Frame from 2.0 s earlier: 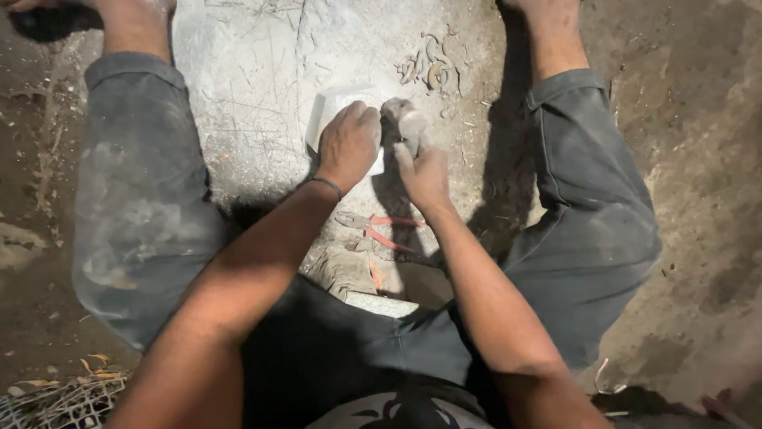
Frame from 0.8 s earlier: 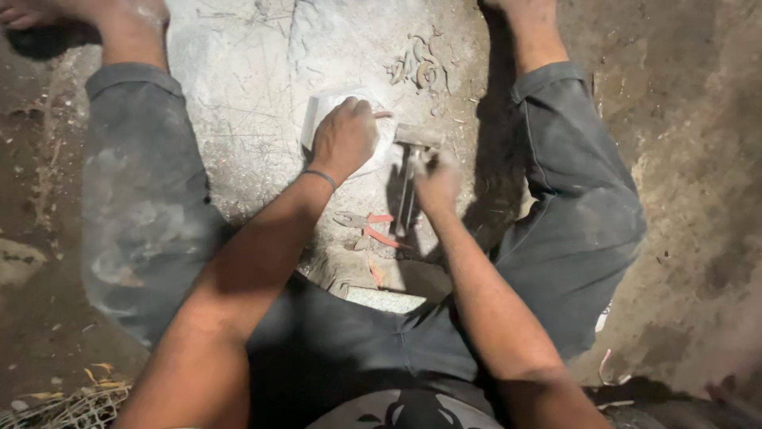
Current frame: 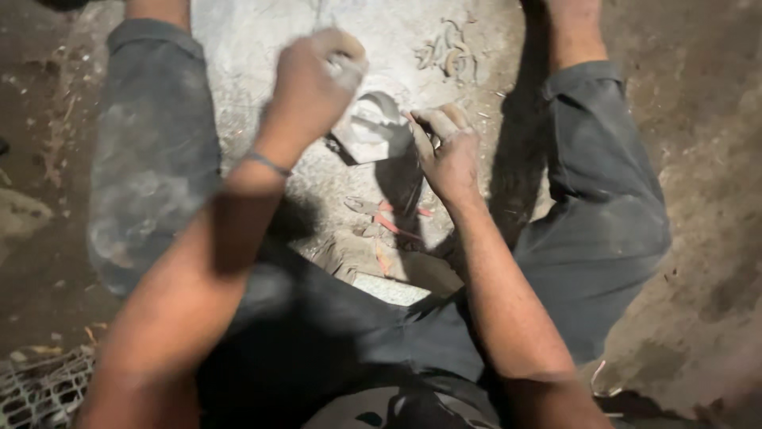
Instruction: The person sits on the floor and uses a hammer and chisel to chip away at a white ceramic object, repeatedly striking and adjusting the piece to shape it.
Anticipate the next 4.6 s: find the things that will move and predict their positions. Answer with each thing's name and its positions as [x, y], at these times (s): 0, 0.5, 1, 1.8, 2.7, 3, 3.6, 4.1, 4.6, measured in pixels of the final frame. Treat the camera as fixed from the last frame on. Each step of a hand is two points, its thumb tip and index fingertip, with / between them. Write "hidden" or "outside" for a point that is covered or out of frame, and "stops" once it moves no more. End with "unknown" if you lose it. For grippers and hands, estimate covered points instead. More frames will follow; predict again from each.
metal-handled hammer: [418, 185] [418, 185] [418, 185] [418, 185] [418, 185] [430, 147] [426, 152] [422, 149] [418, 102]
small copper-colored metal piece: hidden hidden hidden hidden [385, 85] [380, 84] [373, 62] [342, 77] [342, 86]
left hand: [355, 65]/[358, 62] [300, 8]/[300, 13] [329, 40]/[322, 43] [350, 77]/[336, 77] [380, 90]/[389, 86] [373, 85]/[386, 81] [368, 67]/[379, 62] [363, 86]/[351, 77] [340, 90]/[335, 91]
right hand: [413, 126]/[417, 116] [389, 138]/[396, 135] [386, 150]/[395, 143] [381, 145]/[386, 135] [407, 172]/[420, 170] [406, 179]/[424, 179] [370, 213]/[375, 200] [413, 165]/[432, 166] [413, 129]/[413, 148]

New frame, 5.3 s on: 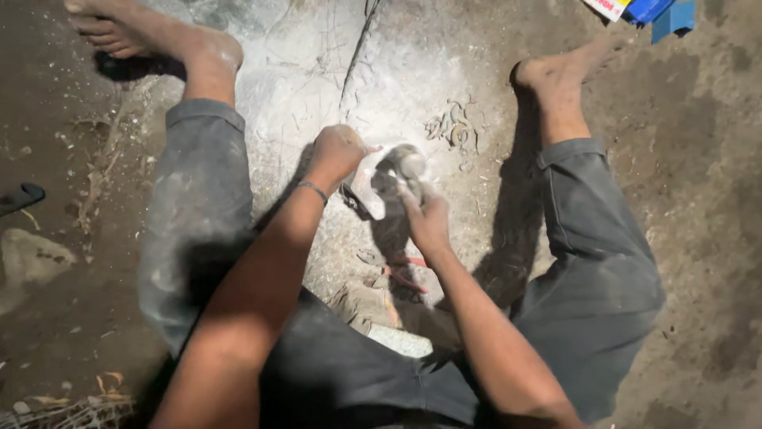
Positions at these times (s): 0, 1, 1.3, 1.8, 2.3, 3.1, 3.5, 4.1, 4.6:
metal-handled hammer: [408, 176] [472, 221] [472, 221] [472, 221] [472, 221] [472, 221] [472, 221] [466, 209] [428, 177]
red-handled pliers: [392, 266] [385, 281] [382, 275] [423, 265] [425, 209] [422, 188] [436, 191] [425, 288] [425, 288]
small copper-colored metal piece: [371, 149] hidden hidden hidden [367, 80] [363, 82] [369, 90] [383, 157] [393, 154]
left hand: [373, 149]/[358, 150] [408, 150]/[417, 133] [397, 141]/[407, 128] [388, 101]/[391, 89] [374, 83]/[379, 78] [368, 93]/[377, 80] [372, 99]/[386, 85] [376, 157]/[368, 158] [366, 158]/[363, 158]
right hand: [400, 191]/[406, 192] [383, 262]/[389, 246] [395, 271]/[399, 253] [422, 270]/[423, 252] [414, 229]/[413, 232] [412, 219]/[418, 205] [428, 227]/[435, 204] [441, 222]/[450, 229] [421, 204]/[419, 210]

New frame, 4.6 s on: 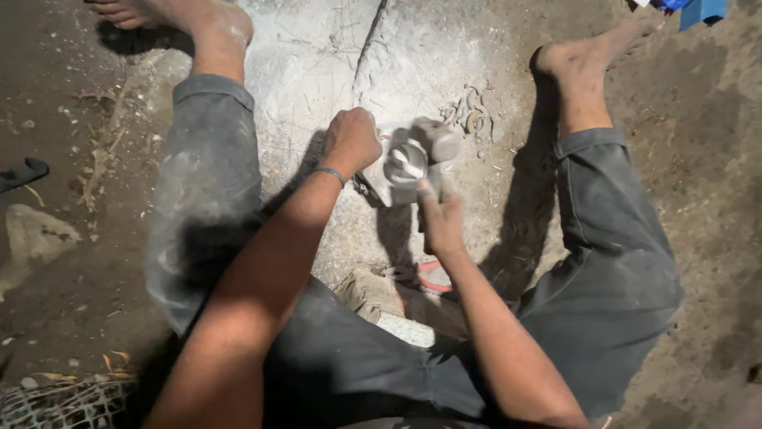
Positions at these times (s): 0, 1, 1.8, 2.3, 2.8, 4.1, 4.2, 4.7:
metal-handled hammer: [436, 157] hidden [467, 185] stops
small copper-colored metal piece: [400, 130] [428, 123] hidden hidden hidden hidden hidden hidden
left hand: [371, 133]/[368, 133] [423, 131]/[431, 135] [386, 81]/[389, 79] [394, 86]/[392, 85] [397, 118]/[390, 118] [392, 127]/[390, 114] stops
right hand: [425, 186]/[423, 193] [447, 171]/[454, 166] [415, 190]/[421, 185] [416, 187]/[419, 184] [411, 192]/[416, 189] [431, 191]/[434, 186] [430, 196]/[433, 189] [427, 199]/[430, 195]

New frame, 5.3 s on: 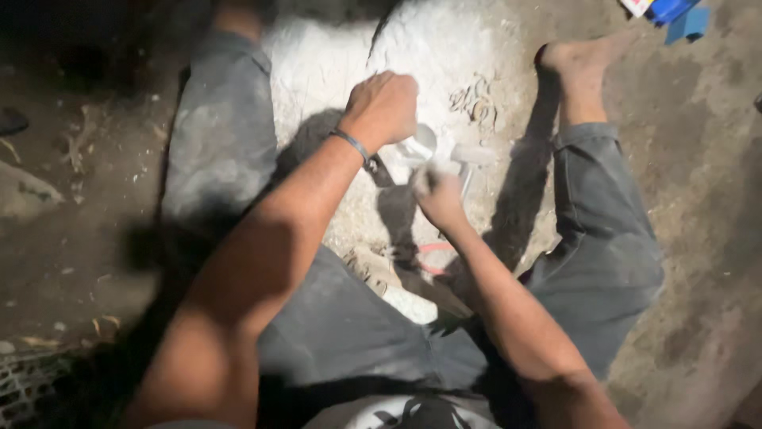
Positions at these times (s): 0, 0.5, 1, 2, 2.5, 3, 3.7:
red-handled pliers: [421, 256] [421, 256] [421, 256] [405, 256] [405, 236] [457, 178] [465, 165]
left hand: [402, 114]/[405, 112] [403, 117]/[404, 112] [407, 123]/[411, 121] [450, 108]/[451, 122] [448, 98]/[447, 106] [443, 99]/[445, 105] [446, 96]/[445, 100]
right hand: [434, 182]/[437, 179] [429, 177]/[431, 179] [439, 170]/[442, 173] [406, 252]/[408, 244] [396, 241]/[408, 225] [435, 214]/[433, 208] [451, 199]/[465, 179]

